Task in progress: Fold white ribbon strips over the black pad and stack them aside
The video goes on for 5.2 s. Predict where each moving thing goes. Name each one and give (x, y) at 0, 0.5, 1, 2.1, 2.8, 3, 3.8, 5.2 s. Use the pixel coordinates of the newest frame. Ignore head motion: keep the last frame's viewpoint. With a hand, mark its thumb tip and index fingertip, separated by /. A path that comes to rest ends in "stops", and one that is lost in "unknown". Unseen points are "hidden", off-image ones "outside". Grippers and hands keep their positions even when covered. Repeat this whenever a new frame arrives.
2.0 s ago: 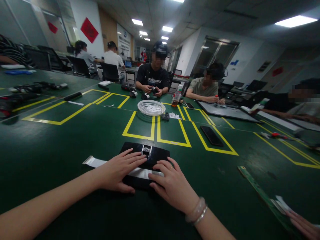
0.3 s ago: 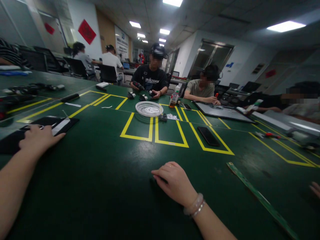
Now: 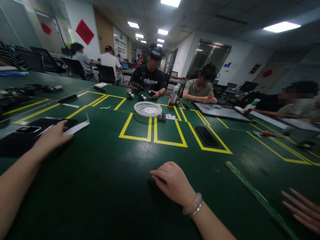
black glossy pad: (33, 135) (33, 135) (33, 135) (42, 135) (141, 175) (141, 170) (141, 167) (94, 134)
white flat ribbon strip: (60, 137) (122, 166) (124, 166) (152, 146) (156, 143) (147, 148) (123, 171) (77, 145)
left hand: (76, 133)/(68, 121) (121, 170)/(136, 154) (123, 170)/(136, 159) (69, 137)/(61, 139) (129, 199)/(145, 173) (131, 192)/(143, 165) (132, 192)/(138, 177) (100, 143)/(97, 131)
right hand: (155, 176)/(150, 175) (151, 183)/(147, 171) (152, 183)/(147, 171) (162, 164)/(161, 159) (165, 160)/(164, 152) (161, 164)/(157, 155) (157, 183)/(145, 176) (158, 173)/(152, 163)

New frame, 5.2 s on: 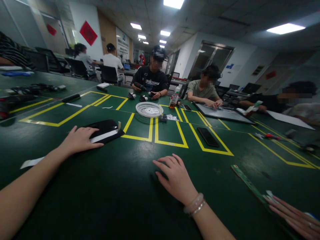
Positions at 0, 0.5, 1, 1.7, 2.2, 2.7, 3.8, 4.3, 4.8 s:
black glossy pad: (98, 133) (33, 134) (35, 133) (35, 133) (34, 133) hidden (139, 164) stops
white flat ribbon strip: (80, 143) (36, 141) (56, 142) (124, 170) (152, 150) (154, 146) (133, 157) (127, 171) (126, 170)
left hand: (102, 142)/(100, 130) (65, 128)/(50, 138) (81, 137)/(84, 138) (128, 175)/(138, 163) (73, 133)/(75, 137) unknown
right hand: (159, 172)/(153, 162) (159, 173)/(153, 165) (158, 175)/(152, 166) (152, 186)/(148, 173) (162, 165)/(162, 157) (164, 161)/(164, 153) (157, 171)/(153, 162) (159, 179)/(153, 172) (152, 184)/(147, 176)

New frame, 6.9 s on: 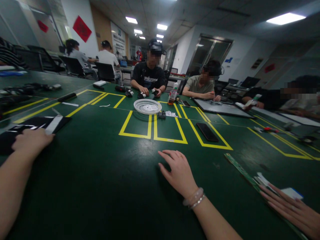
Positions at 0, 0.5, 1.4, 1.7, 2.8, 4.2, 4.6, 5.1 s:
black glossy pad: (27, 135) (27, 135) (29, 134) (29, 134) (134, 157) (133, 156) (99, 132) (27, 135)
white flat ribbon strip: hidden (124, 154) (133, 162) (148, 148) (146, 146) (128, 161) (93, 140) (34, 138)
right hand: (162, 163)/(159, 153) (155, 173)/(150, 157) (156, 173)/(152, 162) (162, 161)/(162, 153) (161, 160)/(160, 150) (159, 166)/(154, 155) (158, 168)/(153, 158) (157, 170)/(152, 160)

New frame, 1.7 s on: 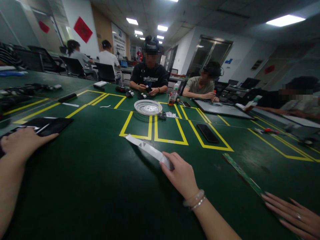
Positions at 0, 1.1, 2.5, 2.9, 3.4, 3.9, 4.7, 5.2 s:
black glossy pad: (30, 135) (135, 160) (134, 158) (100, 134) (27, 136) (31, 135) (31, 135) hidden
white flat ribbon strip: (149, 149) (147, 148) (128, 163) (93, 141) (35, 139) (46, 141) (129, 160) (147, 149)
left hand: (60, 131)/(37, 142) (129, 180)/(137, 165) (129, 176)/(138, 153) (105, 142)/(104, 131) (62, 130)/(52, 145) (69, 136)/(68, 143) (121, 158)/(131, 149) unknown
right hand: (163, 163)/(163, 154) (162, 162)/(161, 152) (160, 167)/(155, 157) (159, 170)/(154, 160) (158, 172)/(153, 162) (158, 172)/(153, 162) (157, 175)/(153, 161) (163, 165)/(160, 156)

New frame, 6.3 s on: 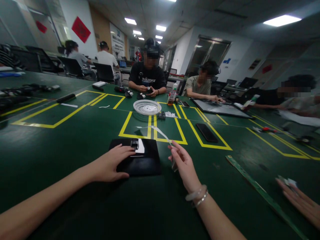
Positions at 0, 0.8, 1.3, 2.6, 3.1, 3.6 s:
black glossy pad: (134, 157) (138, 160) (137, 160) (74, 130) (56, 132) (27, 137)
white flat ribbon strip: (160, 132) (125, 165) (126, 164) (66, 138) stops
left hand: (127, 174)/(135, 153) (126, 169)/(137, 167) (130, 183)/(141, 160) (82, 138)/(78, 135) unknown
right hand: (172, 149)/(171, 142) (160, 171)/(150, 168) (153, 176)/(148, 169) (159, 171)/(154, 164) stops

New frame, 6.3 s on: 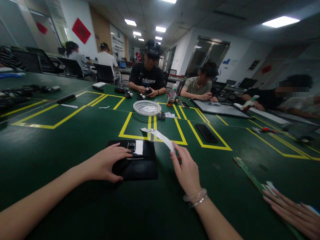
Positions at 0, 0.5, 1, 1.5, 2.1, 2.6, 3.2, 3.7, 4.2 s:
black glossy pad: (131, 159) (142, 164) (141, 160) (141, 160) (141, 160) (116, 140) (43, 133) stops
white flat ribbon strip: (160, 136) (137, 152) (128, 165) (128, 165) (129, 165) (100, 149) (42, 143) (55, 142) (57, 144)
left hand: (120, 178)/(132, 157) (125, 178)/(140, 157) (129, 177)/(139, 169) (131, 183)/(143, 160) (135, 179)/(144, 154) (116, 152)/(115, 136) (67, 129)/(58, 141) (68, 133)/(65, 135) (69, 136)/(65, 135)
right hand: (173, 152)/(172, 144) (160, 164)/(155, 157) (157, 174)/(152, 171) (153, 178)/(148, 172) (157, 169)/(152, 159) (159, 168)/(153, 159) (161, 166)/(156, 162) stops

